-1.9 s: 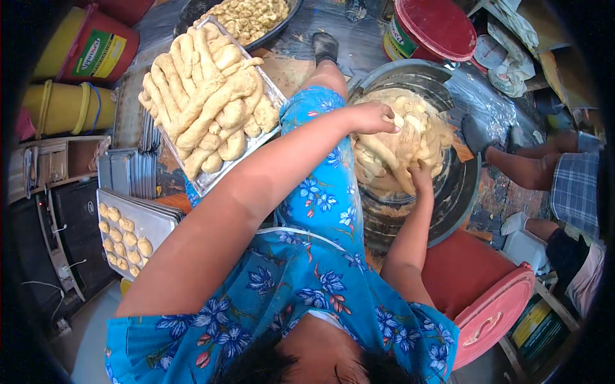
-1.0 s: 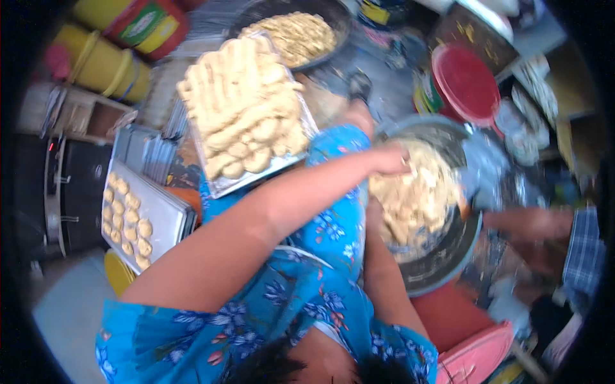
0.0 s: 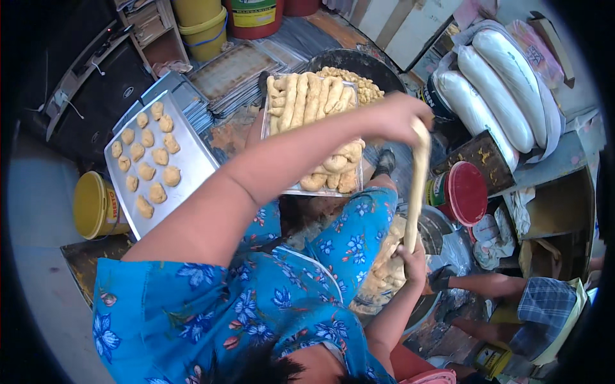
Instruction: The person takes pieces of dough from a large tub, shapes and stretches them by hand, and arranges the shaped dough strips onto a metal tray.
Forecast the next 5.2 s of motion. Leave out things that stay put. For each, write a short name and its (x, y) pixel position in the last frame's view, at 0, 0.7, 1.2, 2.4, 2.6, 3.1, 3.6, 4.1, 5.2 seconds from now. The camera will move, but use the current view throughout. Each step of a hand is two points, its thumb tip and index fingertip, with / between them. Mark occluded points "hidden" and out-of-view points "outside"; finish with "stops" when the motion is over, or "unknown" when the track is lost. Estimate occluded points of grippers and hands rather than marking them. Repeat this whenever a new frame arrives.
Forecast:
long dough strip: (417, 187) (321, 118) stops
left hand: (410, 142)/(423, 128) (317, 104)/(313, 97) (306, 105)/(309, 101) (365, 136)/(369, 119) (426, 192)/(431, 181) (394, 240)/(394, 233) (391, 246)/(391, 238) (392, 248)/(391, 240) (409, 234)/(410, 230)
right hand: (399, 242)/(403, 235) (349, 104)/(359, 98) (347, 121)/(363, 114) (401, 273)/(401, 274) (371, 267)/(375, 266) (385, 231)/(398, 227) (393, 249)/(402, 253) (399, 270)/(399, 268) (364, 270)/(371, 267)

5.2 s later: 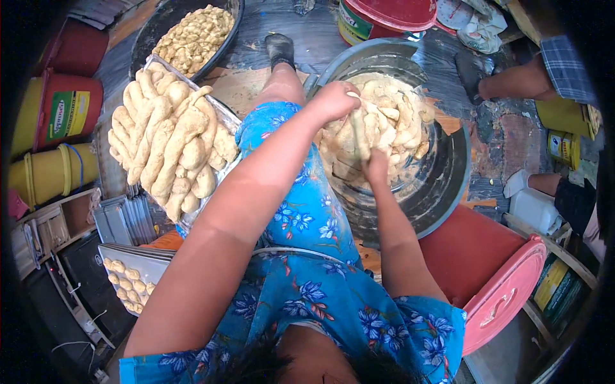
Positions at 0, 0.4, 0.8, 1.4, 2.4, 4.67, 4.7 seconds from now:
long thin dough strip: (359, 130) (353, 162) (367, 131) (356, 135) (364, 111) (365, 121) (360, 122)
left hand: (359, 107)/(360, 96) (352, 126)/(357, 112) (338, 104)/(336, 83) (344, 105)/(345, 92) (347, 107)/(344, 95) (357, 92)/(330, 64) (356, 94)/(331, 66)
right hand: (365, 160)/(370, 151) (364, 210)/(359, 195) (390, 180)/(390, 183) (338, 152)/(332, 145) (365, 122)/(371, 118) (366, 143)/(376, 130) (353, 145)/(360, 128)

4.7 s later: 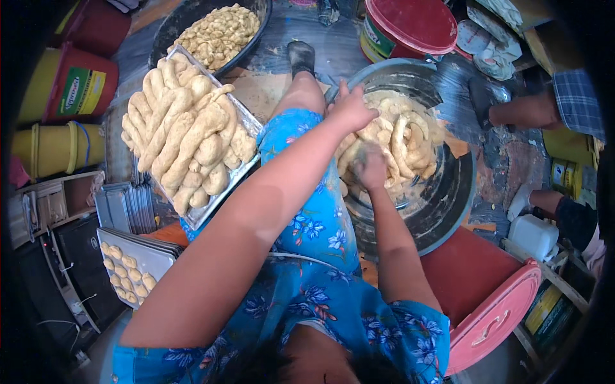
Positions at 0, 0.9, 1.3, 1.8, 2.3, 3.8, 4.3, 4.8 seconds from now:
long thin dough strip: (379, 139) (396, 156) (386, 153) (402, 162) (266, 51) (159, 104) (154, 108) (154, 108)
left hand: (380, 112)/(359, 81) (389, 117)/(371, 90) (390, 118)/(373, 92) (389, 174)/(409, 144) unknown
right hand: (368, 161)/(377, 145) (393, 169)/(409, 177) (376, 174)/(393, 176) (399, 163)/(402, 155) (357, 150)/(360, 146) (181, 82)/(181, 66) (251, 33)/(260, 12) (395, 160)/(412, 155)

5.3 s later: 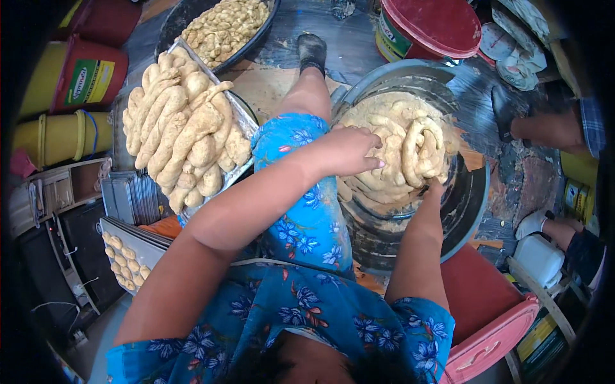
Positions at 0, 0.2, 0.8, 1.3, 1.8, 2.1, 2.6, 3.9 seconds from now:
left hand: (380, 164)/(377, 144) (382, 162)/(378, 142) (374, 101)/(372, 100) (390, 102)/(385, 106) (358, 98)/(355, 84) (187, 85)/(213, 65) (137, 139)/(134, 126) (346, 103)/(341, 61)
right hand: (436, 174)/(440, 180) (435, 173)/(441, 175) (367, 140)/(366, 125) (364, 125)/(383, 114) (359, 116)/(371, 103) (204, 103)/(221, 60) (191, 95)/(205, 61) (350, 37)/(370, 25)

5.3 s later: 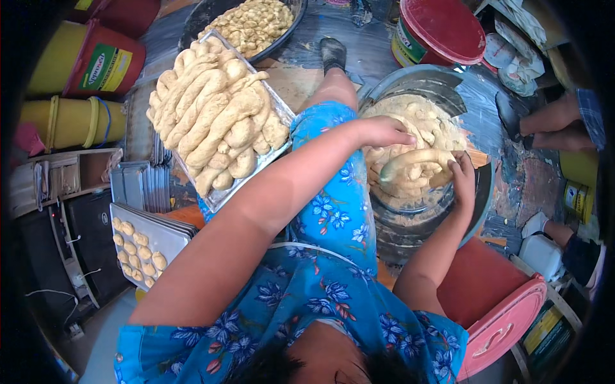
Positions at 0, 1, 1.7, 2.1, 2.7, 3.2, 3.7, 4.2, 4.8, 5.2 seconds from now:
short dough piece: hidden hidden hidden hidden (405, 114) (178, 50) (173, 79) (161, 95) stops
short thick dough strip: hidden hidden hidden hidden hidden hidden (404, 140) (205, 64) (201, 58) (210, 50)
left hand: (416, 142)/(404, 137) (412, 134)/(403, 132) (415, 135)/(406, 133) (411, 157)/(416, 126) (408, 123)/(400, 109) (187, 57)/(184, 40) (171, 85)/(166, 77) (174, 60)/(191, 34) (182, 67)/(180, 64) (200, 53)/(194, 45)
right hand: (448, 163)/(448, 157) (420, 160)/(411, 146) (365, 165)/(368, 161) (409, 149)/(396, 145) (365, 162)/(370, 160) (375, 161)/(372, 158) (406, 141)/(406, 123) (221, 51)/(204, 44) (216, 48)/(220, 38) (210, 56)/(221, 36)

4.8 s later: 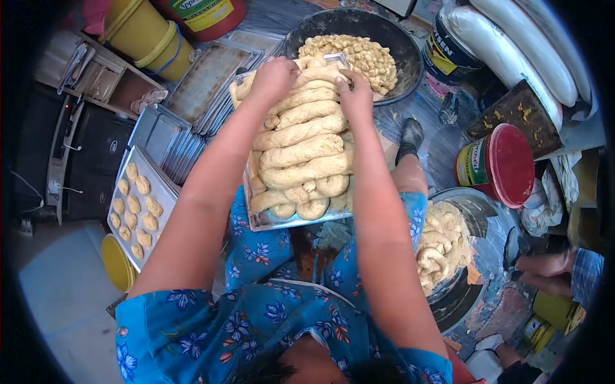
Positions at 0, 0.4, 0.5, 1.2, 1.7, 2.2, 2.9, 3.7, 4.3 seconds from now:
thick dough strip: hidden hidden hidden hidden (447, 240) (453, 259) (317, 118) (323, 119) (323, 119)
left hand: (297, 69)/(295, 65) (324, 71)/(318, 55) (323, 71)/(314, 54) (475, 234)/(480, 211) (451, 233)/(441, 224) (446, 249)/(459, 236) (287, 72)/(306, 57) (463, 242)/(471, 217) (447, 238)/(441, 224)
right hand: (339, 77)/(346, 68) (329, 80)/(347, 67) (330, 77)/(350, 63) (415, 239)/(433, 225) (444, 239)/(452, 232) (444, 264)/(457, 243) (328, 165)/(333, 131) (416, 239)/(435, 236) (426, 256)/(433, 255)

